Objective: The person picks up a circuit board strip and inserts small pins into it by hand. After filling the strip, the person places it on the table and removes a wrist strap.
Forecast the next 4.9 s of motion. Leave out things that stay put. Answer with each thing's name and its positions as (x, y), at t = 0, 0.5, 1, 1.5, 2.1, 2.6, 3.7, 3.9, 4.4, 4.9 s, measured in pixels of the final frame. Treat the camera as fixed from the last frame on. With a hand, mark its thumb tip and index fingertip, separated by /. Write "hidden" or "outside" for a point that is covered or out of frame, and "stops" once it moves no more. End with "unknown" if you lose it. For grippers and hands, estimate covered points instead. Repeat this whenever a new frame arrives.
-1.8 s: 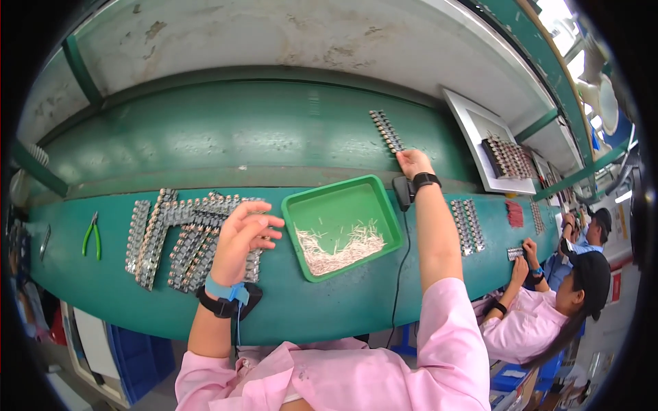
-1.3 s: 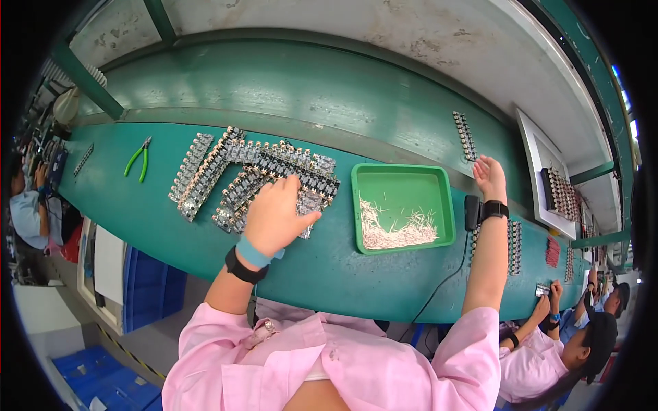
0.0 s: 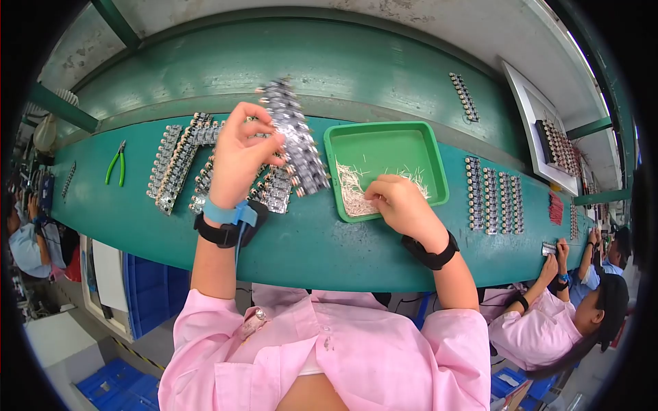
black circuit board strip: (295, 137) (331, 194) (340, 203) (341, 204) (341, 204) (343, 205) (339, 206) (329, 185) (328, 183) (330, 190)
left hand: (283, 137)/(270, 103) (321, 184)/(329, 138) (334, 196)/(338, 164) (336, 196)/(339, 163) (338, 197)/(338, 163) (336, 202)/(339, 166) (333, 191)/(339, 162) (322, 170)/(322, 141) (317, 162)/(314, 135) (323, 168)/(321, 142)
right hand: (378, 199)/(372, 194) (385, 187)/(386, 174) (384, 164)/(395, 152) (381, 162)/(393, 149) (383, 164)/(395, 148) (380, 160)/(395, 141) (384, 139)/(398, 125) (378, 170)/(379, 158) (369, 204)/(366, 197) (384, 179)/(381, 175)

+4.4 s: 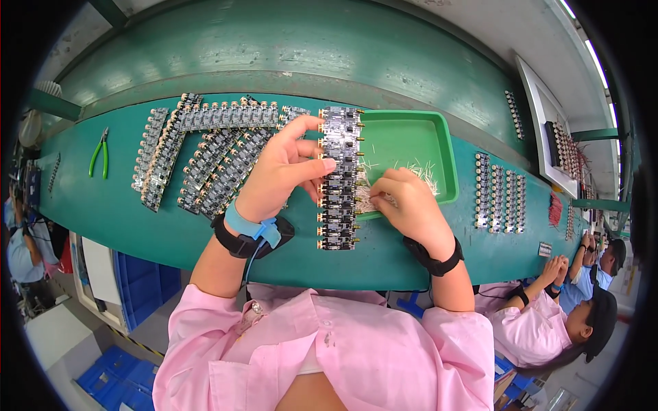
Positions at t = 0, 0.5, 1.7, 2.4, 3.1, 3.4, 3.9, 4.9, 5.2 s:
black circuit board strip: (339, 179) (342, 187) (344, 205) (348, 201) (356, 199) (355, 199) (359, 200) (366, 196) (362, 176)
left hand: (333, 161)/(328, 127) (340, 170)/(337, 137) (341, 176)/(351, 150) (347, 192)/(355, 150) (354, 191)/(355, 152) (353, 192)/(355, 153) (357, 192)/(356, 156) (362, 190)/(366, 151) (356, 175)/(356, 149)
right hand: (381, 201)/(378, 194) (401, 179)/(398, 175) (402, 148)/(400, 143) (398, 165)/(398, 161) (400, 168)/(405, 162) (399, 168)/(403, 162) unknown

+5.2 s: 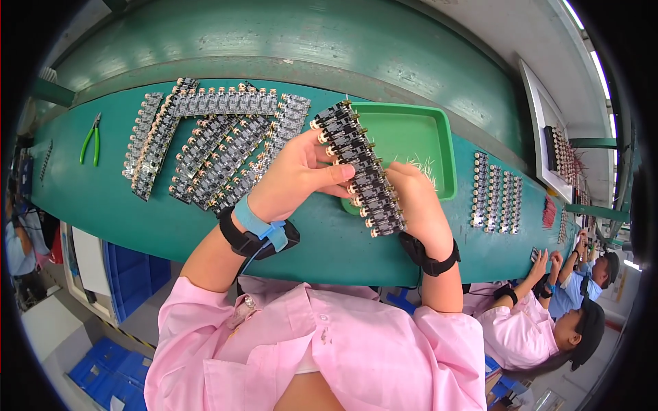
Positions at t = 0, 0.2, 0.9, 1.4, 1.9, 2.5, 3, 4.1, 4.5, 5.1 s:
black circuit board strip: (361, 167) (360, 166) (364, 181) (365, 189) (366, 190) (368, 192) (369, 192) (367, 200) (361, 184) hidden
left hand: (355, 166)/(355, 140) (354, 167)/(354, 141) (358, 181)/(364, 154) (362, 189)/(368, 159) unknown
right hand: (385, 192)/(382, 184) (382, 192)/(379, 186) (399, 173)/(401, 169) (393, 170)/(397, 167) (398, 166)/(401, 161) (398, 166)/(403, 163) unknown

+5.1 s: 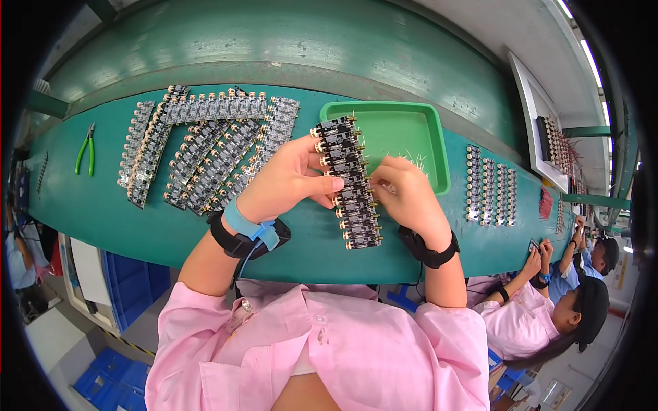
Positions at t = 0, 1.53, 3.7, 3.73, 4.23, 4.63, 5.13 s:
right hand: (380, 188)/(377, 182) (391, 176)/(396, 171) (383, 167)/(386, 165) (382, 167)/(386, 164) (397, 171)/(402, 168) (391, 189)/(395, 183) (388, 189)/(391, 186)

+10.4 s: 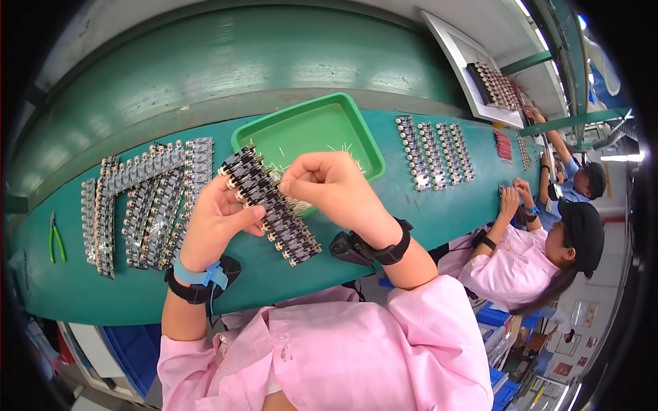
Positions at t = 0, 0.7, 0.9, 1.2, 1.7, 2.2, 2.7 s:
black circuit board strip: (270, 206) (269, 200) (270, 200) (273, 200) (270, 191) stops
left hand: (263, 209)/(259, 179) (261, 203)/(259, 171) (262, 202)/(260, 170) (264, 200)/(262, 168) (262, 192)/(259, 160) stops
right hand: (289, 185)/(287, 187) (332, 180)/(328, 176) (333, 179)/(330, 177) (334, 171)/(332, 170) (323, 174)/(324, 171) (312, 185)/(310, 181) (315, 185)/(311, 183)

